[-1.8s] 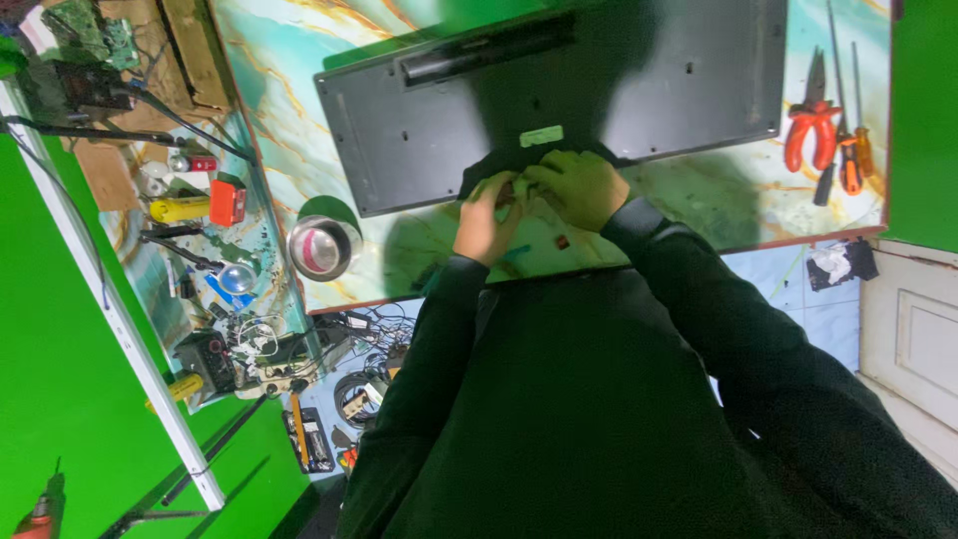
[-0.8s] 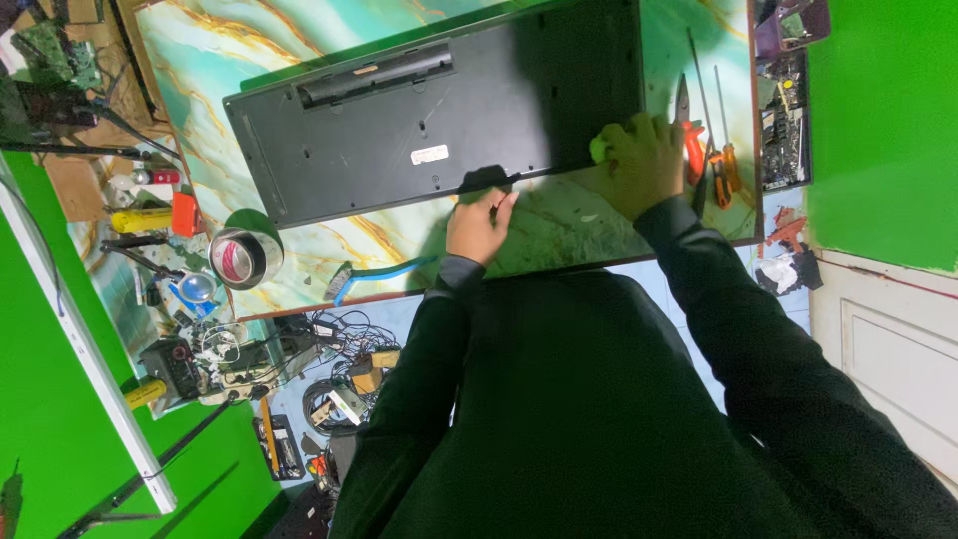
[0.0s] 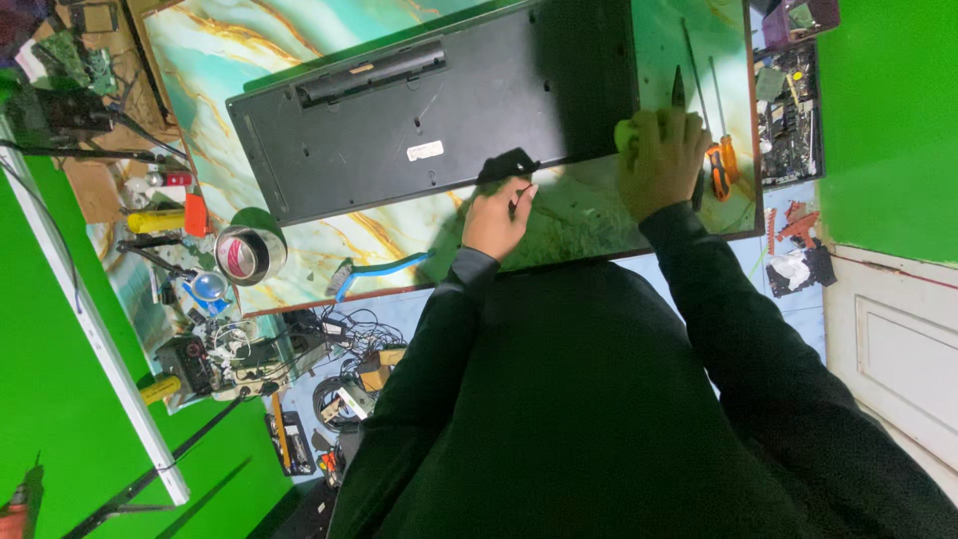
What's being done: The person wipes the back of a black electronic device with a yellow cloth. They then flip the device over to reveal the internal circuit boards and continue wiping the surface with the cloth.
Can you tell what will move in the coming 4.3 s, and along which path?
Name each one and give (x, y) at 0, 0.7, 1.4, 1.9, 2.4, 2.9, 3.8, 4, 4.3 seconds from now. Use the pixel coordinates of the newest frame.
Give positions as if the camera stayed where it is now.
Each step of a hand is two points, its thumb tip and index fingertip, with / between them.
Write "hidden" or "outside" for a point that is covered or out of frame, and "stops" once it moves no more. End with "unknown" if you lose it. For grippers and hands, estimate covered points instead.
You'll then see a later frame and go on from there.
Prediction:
yellow cloth: (624, 138) (547, 211) (551, 240) stops
left hand: (529, 194)/(529, 184) (535, 203)/(527, 187) (540, 232)/(531, 223) (489, 217)/(487, 219) (401, 213)/(400, 195) (363, 179)/(356, 161) (381, 112)/(365, 96) (384, 114)/(370, 96) (412, 145)/(372, 89)
right hand: (628, 150)/(633, 126) (557, 196)/(559, 180) (558, 239)/(555, 220) (560, 198)/(560, 185) (493, 203)/(486, 182) (434, 180)/(438, 159) (438, 110)/(445, 75) (431, 130)/(446, 82) (460, 105)/(447, 74)

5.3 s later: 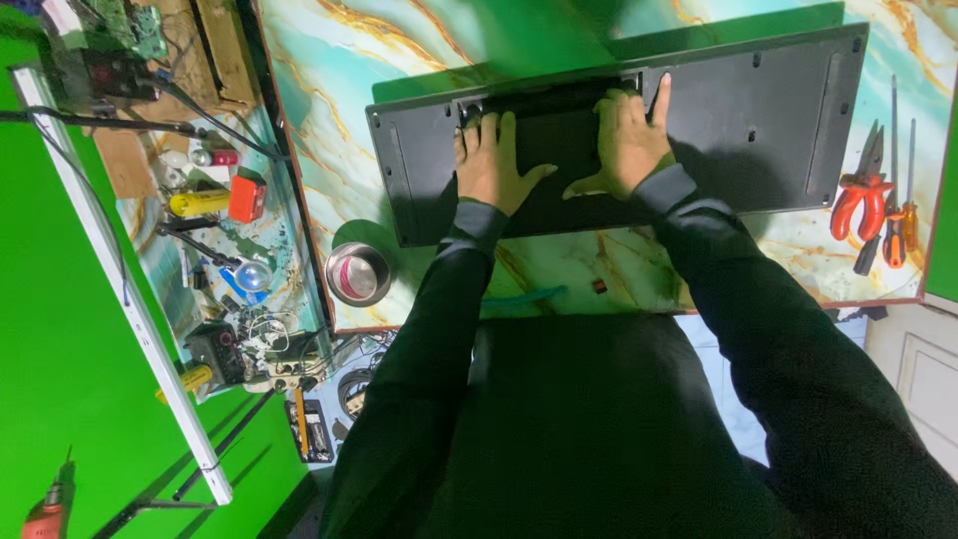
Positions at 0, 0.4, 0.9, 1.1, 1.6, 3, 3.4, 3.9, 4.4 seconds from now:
black plastic back cover of the device: (611, 147) (607, 148) (611, 145) (605, 148) (609, 150) (610, 150) (616, 156) (619, 166) (621, 169)
left hand: (551, 169)/(505, 113) (550, 171)/(506, 114) (549, 173)/(508, 113) (549, 172)/(510, 114) (550, 171)/(513, 115) (557, 223)/(544, 121) (553, 231)/(548, 151) (524, 198)/(547, 161) (555, 234)/(554, 172)
right hand: (584, 157)/(610, 103) (608, 134)/(616, 116) (608, 134)/(622, 119) (607, 136)/(619, 116) (608, 147)/(605, 110) (585, 223)/(601, 105) (589, 226)/(612, 124) (591, 223)/(622, 147) (599, 193)/(630, 137)

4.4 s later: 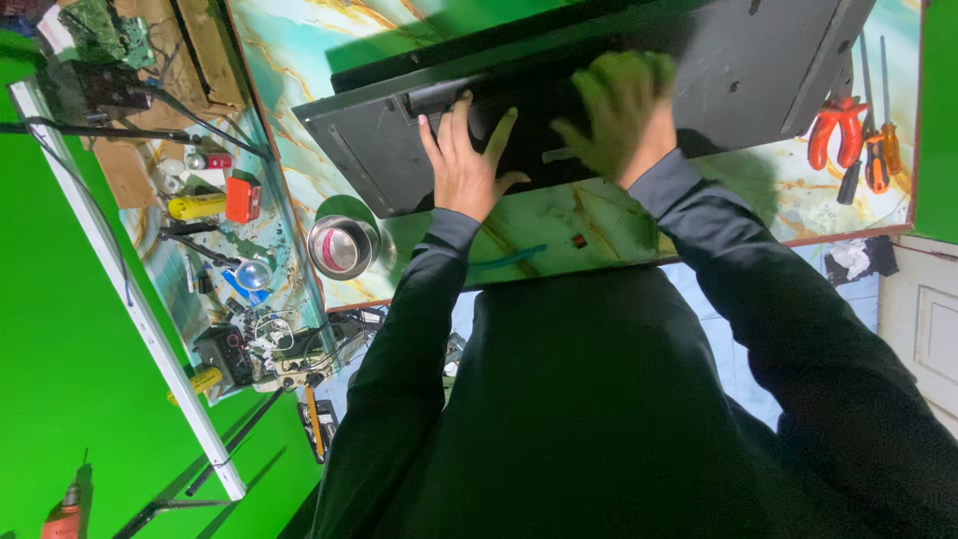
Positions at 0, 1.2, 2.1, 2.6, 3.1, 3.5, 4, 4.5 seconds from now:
black plastic back cover of the device: (581, 105) (581, 114) (571, 89) (552, 96) (542, 88) (551, 92) (570, 114) (575, 81)
left hand: (523, 180)/(511, 111) (516, 99)/(504, 72) (537, 85)/(533, 56) (476, 110)/(462, 79) (481, 91)/(461, 71) (493, 74)/(483, 42) (509, 90)/(487, 53) (545, 164)/(511, 71)
right hand: (561, 133)/(585, 69) (608, 81)/(625, 42) (601, 76)/(593, 37) (598, 70)/(593, 38) (594, 70)/(591, 37) (594, 61)/(586, 31) (583, 50)/(579, 32) (570, 128)/(587, 38)

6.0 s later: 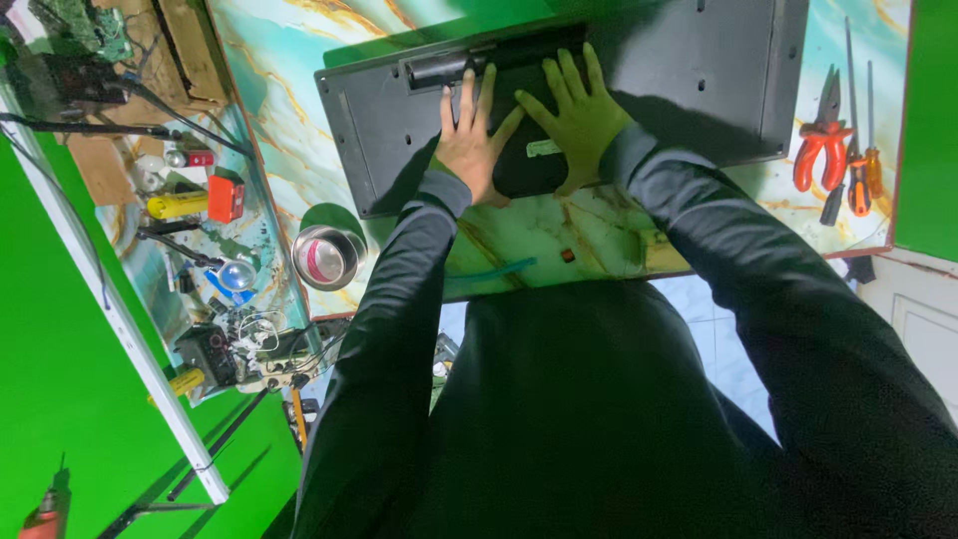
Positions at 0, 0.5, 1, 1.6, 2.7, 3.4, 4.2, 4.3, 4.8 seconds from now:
black plastic back cover of the device: (557, 108) (561, 103) (561, 103) (561, 103) (567, 100) (561, 116) (569, 146) stops
left hand: (497, 160)/(528, 91) (512, 210)/(535, 136) (508, 199)/(528, 165) (536, 229)/(536, 203) (532, 196)/(535, 183) (531, 226)/(540, 210) (527, 246)/(531, 233) (528, 248)/(533, 233) (534, 254)/(539, 233)
right hand: (562, 194)/(519, 91) (562, 191)/(512, 89) (560, 194)/(532, 149) (560, 178)/(535, 154) (565, 187)/(545, 156) (632, 179)/(621, 185) (630, 226)/(614, 229) (633, 229)/(617, 224) (645, 226)/(635, 215)

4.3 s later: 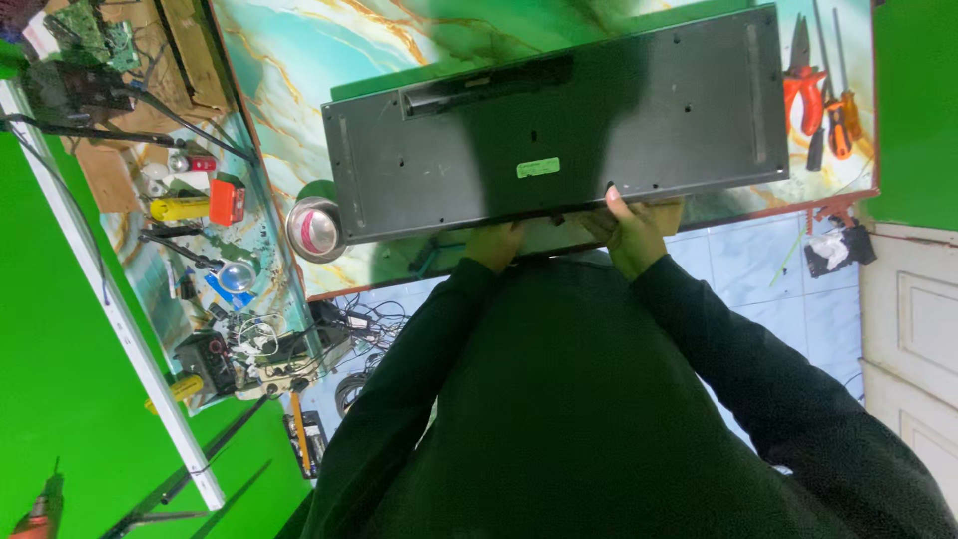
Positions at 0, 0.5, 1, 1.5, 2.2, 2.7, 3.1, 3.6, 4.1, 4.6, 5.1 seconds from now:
black plastic back cover of the device: (551, 129) (553, 132) (561, 122) (556, 126) (553, 118) (542, 75) (539, 29) outside outside outside outside
left hand: (519, 232)/(522, 219) (525, 241)/(529, 220) (535, 235)/(531, 223) (536, 245)/(533, 225) (524, 201)/(533, 182) (514, 168)/(524, 143) (505, 115)/(516, 85) (497, 29)/outside outside outside outside
right hand: (613, 190)/(599, 190) (625, 189)/(615, 181) (629, 187)/(617, 179) (624, 183)/(615, 185) (623, 151)/(608, 163) (593, 155)/(600, 135) (595, 94)/(575, 59) outside outside outside outside

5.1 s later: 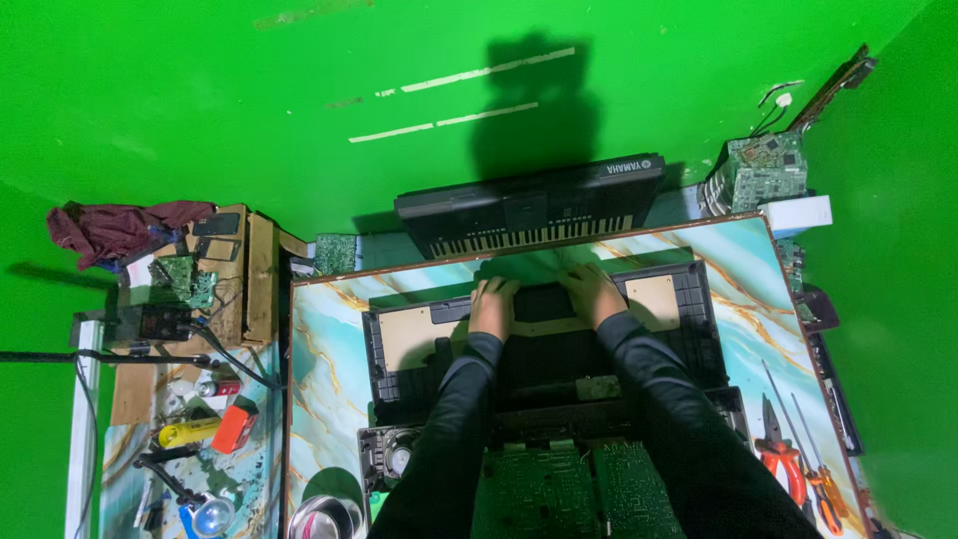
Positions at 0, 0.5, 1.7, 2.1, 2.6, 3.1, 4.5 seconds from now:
black plastic back cover of the device: (539, 338) (542, 333) (566, 338) stops
left hand: (507, 298)/(517, 282) (515, 302)/(513, 280) (534, 531)/(532, 500) outside/(516, 510) outside outside outside/(587, 528)
right hand: (573, 292)/(562, 277) (568, 303)/(563, 275) (599, 515)/(594, 464) (606, 537)/(606, 492) outside outside outside/(687, 538)

